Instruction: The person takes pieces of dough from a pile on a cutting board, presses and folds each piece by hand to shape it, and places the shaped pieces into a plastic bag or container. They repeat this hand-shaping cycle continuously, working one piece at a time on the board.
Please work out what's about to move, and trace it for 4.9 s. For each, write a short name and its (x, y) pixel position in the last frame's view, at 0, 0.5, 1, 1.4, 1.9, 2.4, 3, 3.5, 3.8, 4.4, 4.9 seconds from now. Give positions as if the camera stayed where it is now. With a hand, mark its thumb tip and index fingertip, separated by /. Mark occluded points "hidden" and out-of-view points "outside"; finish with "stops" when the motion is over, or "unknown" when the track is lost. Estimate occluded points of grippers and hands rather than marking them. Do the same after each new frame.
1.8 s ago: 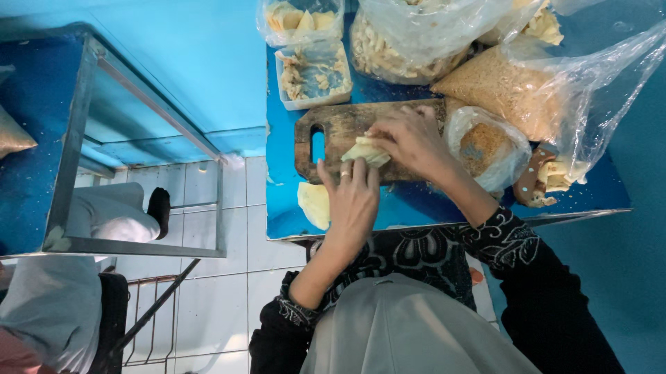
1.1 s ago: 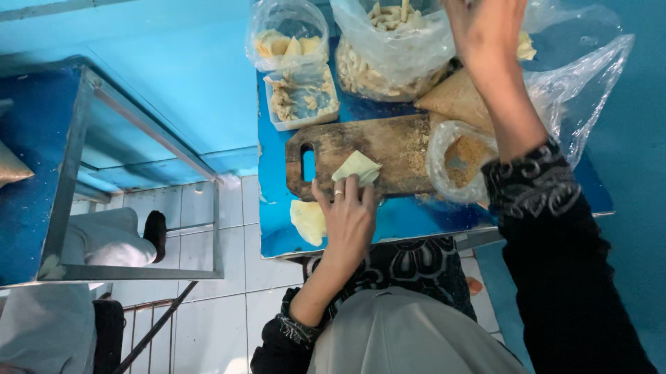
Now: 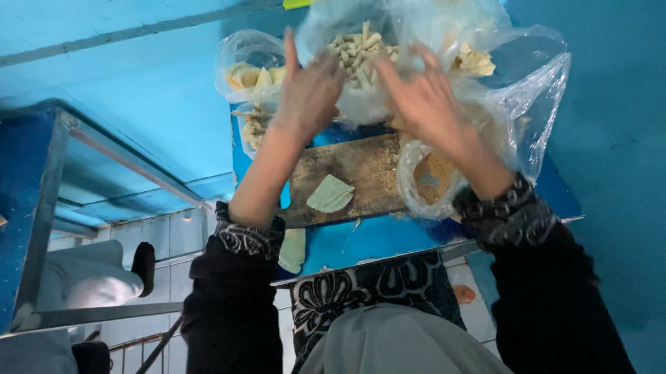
large clear plastic bag of dough rolls: (359, 62) (365, 62) (364, 66) (366, 66) (370, 63) (371, 71) stops
left hand: (329, 109)/(335, 78) (339, 104)/(340, 99) (339, 104)/(337, 95) (348, 123)/(355, 100) (388, 124)/(385, 114) (345, 135)/(332, 113) (319, 198)/(316, 192) (329, 192)/(325, 188) (329, 191)/(330, 184) (332, 194)/(329, 186) (328, 197)/(328, 190)
right hand: (389, 96)/(375, 55) (391, 89)/(385, 81) (392, 90)/(382, 81) (438, 162)/(446, 142) (423, 188)/(429, 167) (439, 164)/(457, 146) (344, 193)/(338, 181) (356, 186)/(359, 165) (359, 184)/(357, 167) (352, 191)/(351, 172) (349, 209)/(352, 190)

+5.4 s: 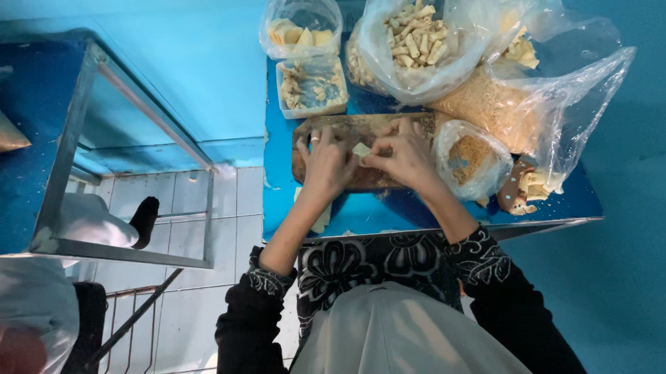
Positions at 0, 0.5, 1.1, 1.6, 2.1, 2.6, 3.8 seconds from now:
pale yellow dough wrapper: (316, 214) (316, 214) (316, 214) (316, 214) (316, 214) (316, 214) (324, 190)
left hand: (353, 159)/(349, 152) (352, 168)/(354, 148) (351, 161)/(351, 145) (344, 146)/(342, 140) (340, 111)/(338, 98) (310, 174)/(299, 154) (299, 188)/(284, 173)
right hand: (366, 163)/(374, 156) (368, 170)/(373, 159) (370, 163)/(376, 156) (368, 150)/(371, 143) (365, 134)/(369, 123) (361, 148)/(362, 140) (318, 188)/(315, 154)

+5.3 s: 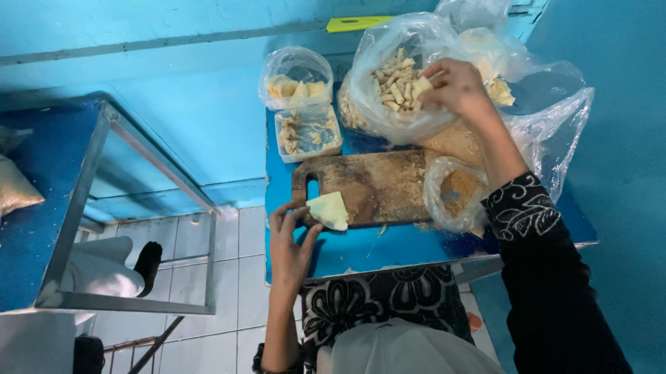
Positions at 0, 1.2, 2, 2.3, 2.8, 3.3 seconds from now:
pale yellow dough wrapper: (329, 210) (352, 201) stops
left hand: (320, 226)/(306, 209) (344, 211)/(341, 208) (350, 211)/(346, 209) (350, 210)/(344, 208) (360, 218)/(350, 211) (363, 216)/(352, 213)
right hand: (424, 95)/(424, 77) (359, 202)/(350, 183) (367, 204)/(364, 188) (361, 208)/(363, 196) (366, 175)/(346, 168) (318, 135)/(298, 134)

